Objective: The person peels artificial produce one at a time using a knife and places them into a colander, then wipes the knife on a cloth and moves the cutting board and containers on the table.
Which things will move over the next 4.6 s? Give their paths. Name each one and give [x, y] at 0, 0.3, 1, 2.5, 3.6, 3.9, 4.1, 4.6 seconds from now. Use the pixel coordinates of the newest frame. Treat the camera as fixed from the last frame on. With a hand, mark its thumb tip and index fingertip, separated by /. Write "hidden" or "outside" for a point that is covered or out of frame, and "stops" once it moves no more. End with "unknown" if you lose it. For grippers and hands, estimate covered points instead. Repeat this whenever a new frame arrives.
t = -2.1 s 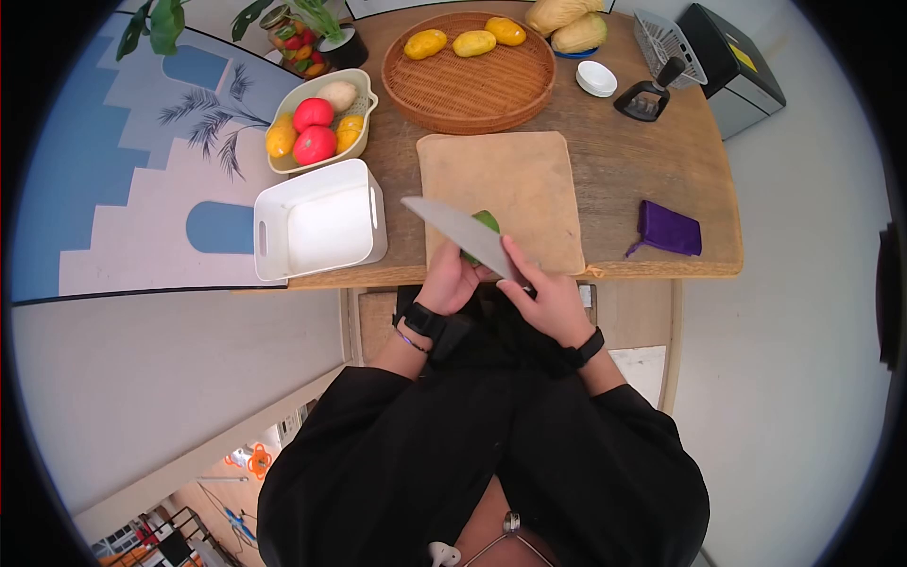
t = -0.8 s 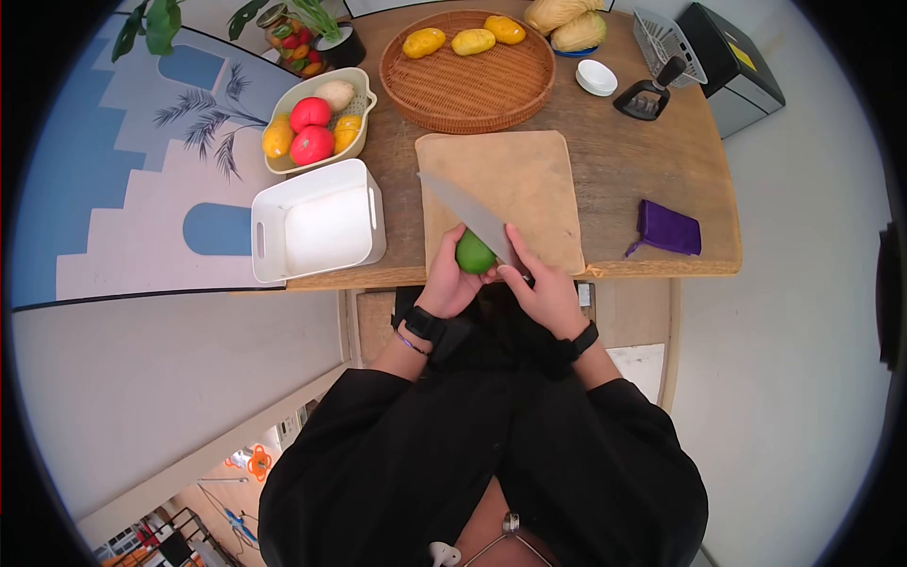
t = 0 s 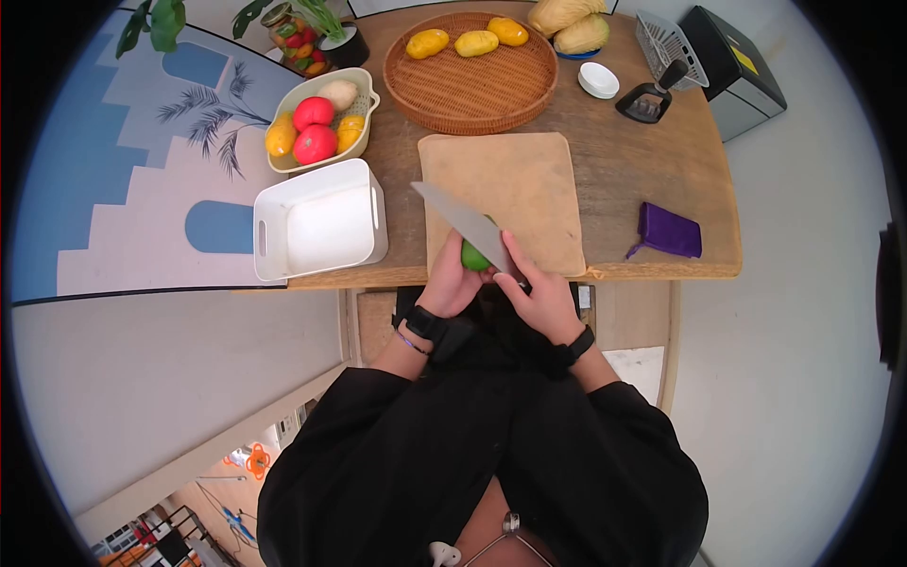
kitchen knife: [476, 231] [492, 217] [481, 229] [456, 253] [486, 223] [460, 255] [470, 240] [468, 246]
right hand: [497, 279]/[507, 231] [507, 271]/[518, 225] [500, 282]/[510, 234] [489, 298]/[489, 249] [503, 274]/[514, 228] [491, 300]/[496, 249] [494, 287]/[502, 239] [495, 290]/[502, 242]

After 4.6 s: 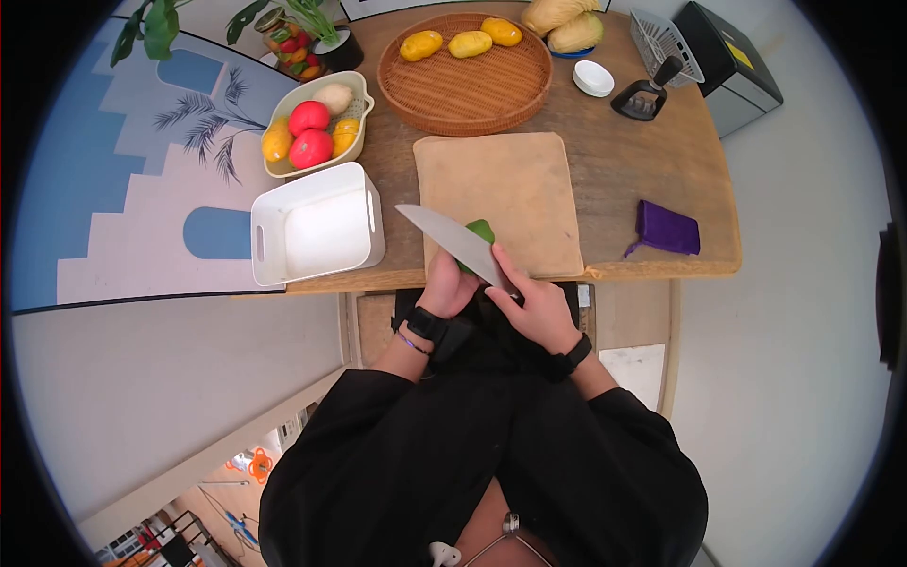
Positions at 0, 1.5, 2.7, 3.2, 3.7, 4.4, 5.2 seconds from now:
kitchen knife: [465, 248] [502, 206] [573, 193] [542, 207] [612, 198] [608, 207] [593, 206]
green artificial lime: [478, 237] [465, 237] [449, 194] [344, 106] stops
yellow artificial potato: [469, 44] [469, 44] [469, 44] [469, 44] [469, 44] [481, 42] [509, 166]
left hand: [453, 227]/[482, 228] [450, 223]/[478, 227] [435, 186]/[444, 177] [346, 99]/[321, 101] [475, 157]/[467, 146] [484, 53]/[481, 21] [531, 186]/[509, 147]
right hand: [492, 292]/[498, 243] [521, 259]/[537, 212] [571, 247]/[593, 204] [553, 269]/[568, 224] [600, 251]/[622, 217] [608, 243]/[617, 213] [593, 247]/[606, 215]

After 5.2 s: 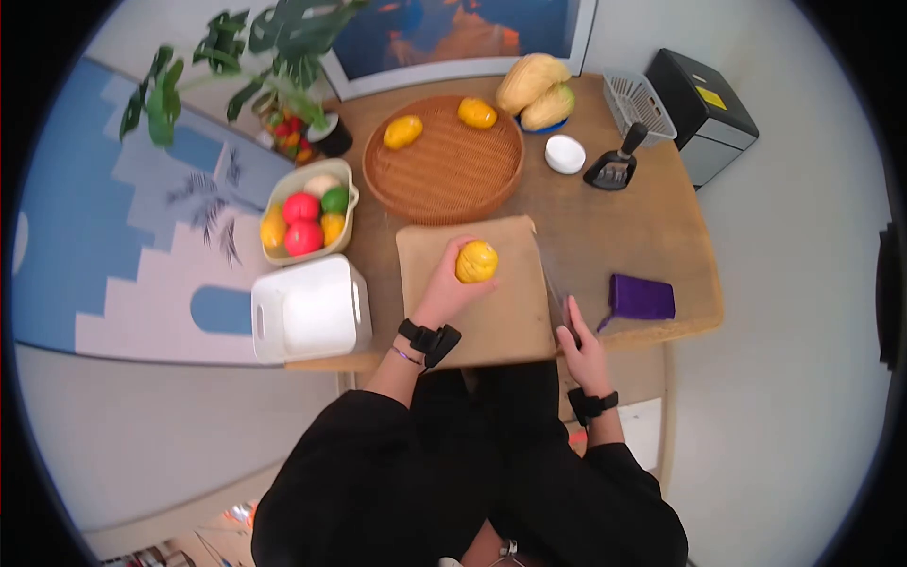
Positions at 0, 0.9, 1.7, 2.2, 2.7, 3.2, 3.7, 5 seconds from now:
kitchen knife: [558, 291] [472, 305] [463, 322] [475, 306] [428, 349] [433, 345] [449, 329] [429, 351]
yellow artificial potato: [476, 261] [438, 324] [426, 320] [431, 327] [443, 326] [437, 322] [440, 334] [440, 319]
left hand: [495, 280]/[476, 242] [455, 339]/[426, 303] [424, 314]/[423, 293] [413, 306]/[440, 311] [419, 308]/[453, 310] [410, 306]/[447, 307] [417, 314]/[449, 317] [415, 309]/[449, 308]
right hand: [559, 330]/[572, 298] [490, 355]/[500, 312] [479, 367]/[486, 328] [480, 358]/[490, 319] [461, 389]/[458, 347] [467, 385]/[462, 343] [475, 370]/[476, 328] [465, 387]/[459, 345]

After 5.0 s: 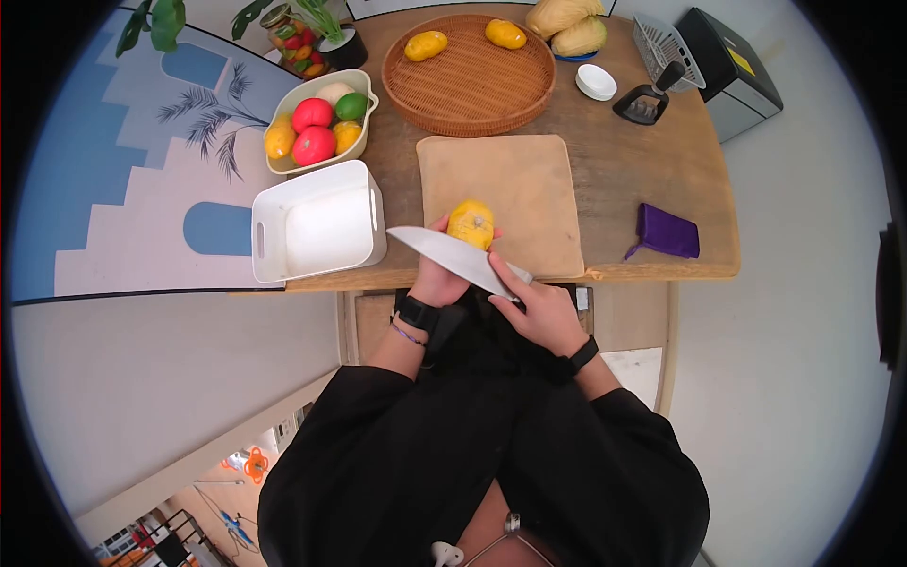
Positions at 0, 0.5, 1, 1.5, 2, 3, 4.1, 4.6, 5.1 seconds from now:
kitchen knife: [459, 259] [521, 207] [457, 251] [486, 226] [471, 233] [482, 226] [508, 215] [456, 254] [499, 216]
yellow artificial potato: [471, 227] [475, 244] [474, 227] [472, 244] [482, 231] [479, 237] [463, 231] [466, 225] [458, 240]
left hand: [443, 216]/[481, 215] [452, 223]/[490, 225] [449, 216]/[481, 219] [450, 223]/[477, 223] [459, 219]/[482, 219] [463, 222]/[484, 224] [438, 213]/[470, 218] [437, 212]/[472, 220] [438, 220]/[467, 227]
right hand: [497, 302]/[495, 254] [529, 255]/[540, 218] [489, 299]/[488, 251] [509, 274]/[516, 227] [500, 281]/[504, 234] [511, 270]/[513, 224] [523, 264]/[534, 218] [489, 294]/[487, 248] [520, 260]/[526, 222]

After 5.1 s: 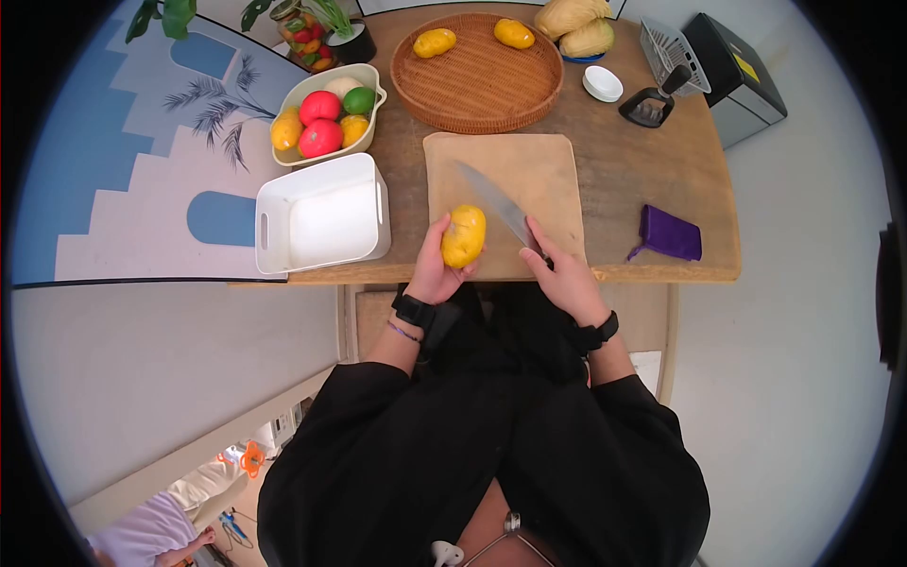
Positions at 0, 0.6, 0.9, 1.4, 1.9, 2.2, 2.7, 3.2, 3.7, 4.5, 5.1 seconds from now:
kitchen knife: [505, 213] [464, 248] [495, 216] [459, 258] [483, 222] [507, 207] [462, 253] [510, 208] [460, 260] [500, 218] [473, 241]
yellow artificial potato: [463, 235] [479, 222] [475, 239] [478, 224] [471, 235] [471, 230] [469, 220] [476, 241] [472, 226] [467, 233] [460, 224]
right hand: [525, 257]/[531, 219] [496, 291]/[496, 244] [517, 264]/[522, 219] [498, 297]/[494, 251] [510, 271]/[517, 225] [523, 262]/[531, 218] [496, 295]/[494, 247] [528, 258]/[535, 218] [497, 301]/[494, 254] [523, 269]/[529, 224] [510, 282]/[513, 235]

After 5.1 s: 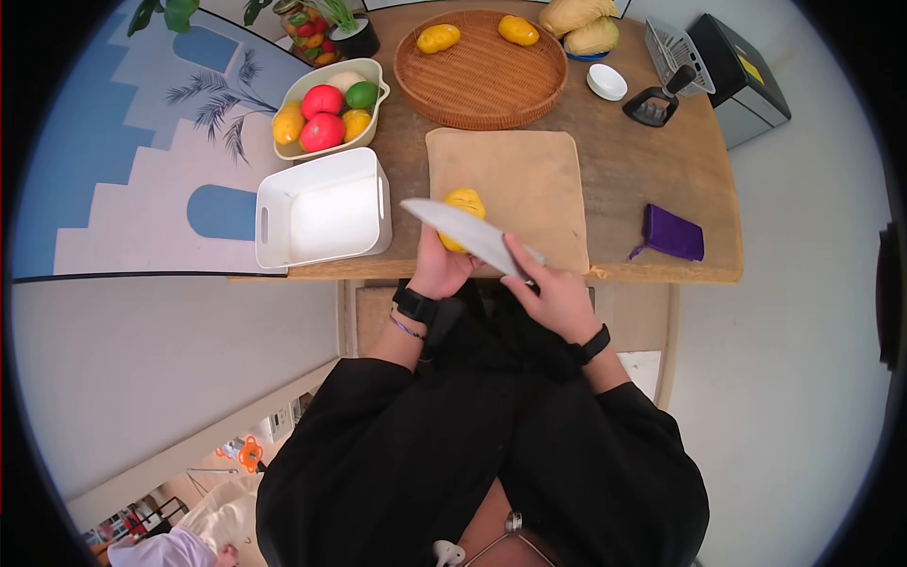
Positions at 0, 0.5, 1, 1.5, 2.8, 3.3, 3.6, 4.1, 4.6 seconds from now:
kitchen knife: [475, 237] [465, 246] [534, 200] [471, 248] [516, 213] [486, 232] [514, 210] [475, 249] [506, 213]
left hand: [431, 203]/[472, 207] [430, 202]/[477, 209] [443, 206]/[484, 216] [437, 203]/[483, 207] [442, 206]/[482, 215] [444, 205]/[478, 207] [450, 210]/[480, 215] [441, 202]/[476, 207] [453, 212]/[478, 220]
right hand: [511, 279]/[515, 231] [502, 287]/[499, 242] [547, 248]/[557, 208] [504, 291]/[505, 246] [536, 264]/[544, 217] [515, 279]/[518, 232] [537, 258]/[542, 216] [509, 292]/[509, 246] [529, 261]/[535, 218]

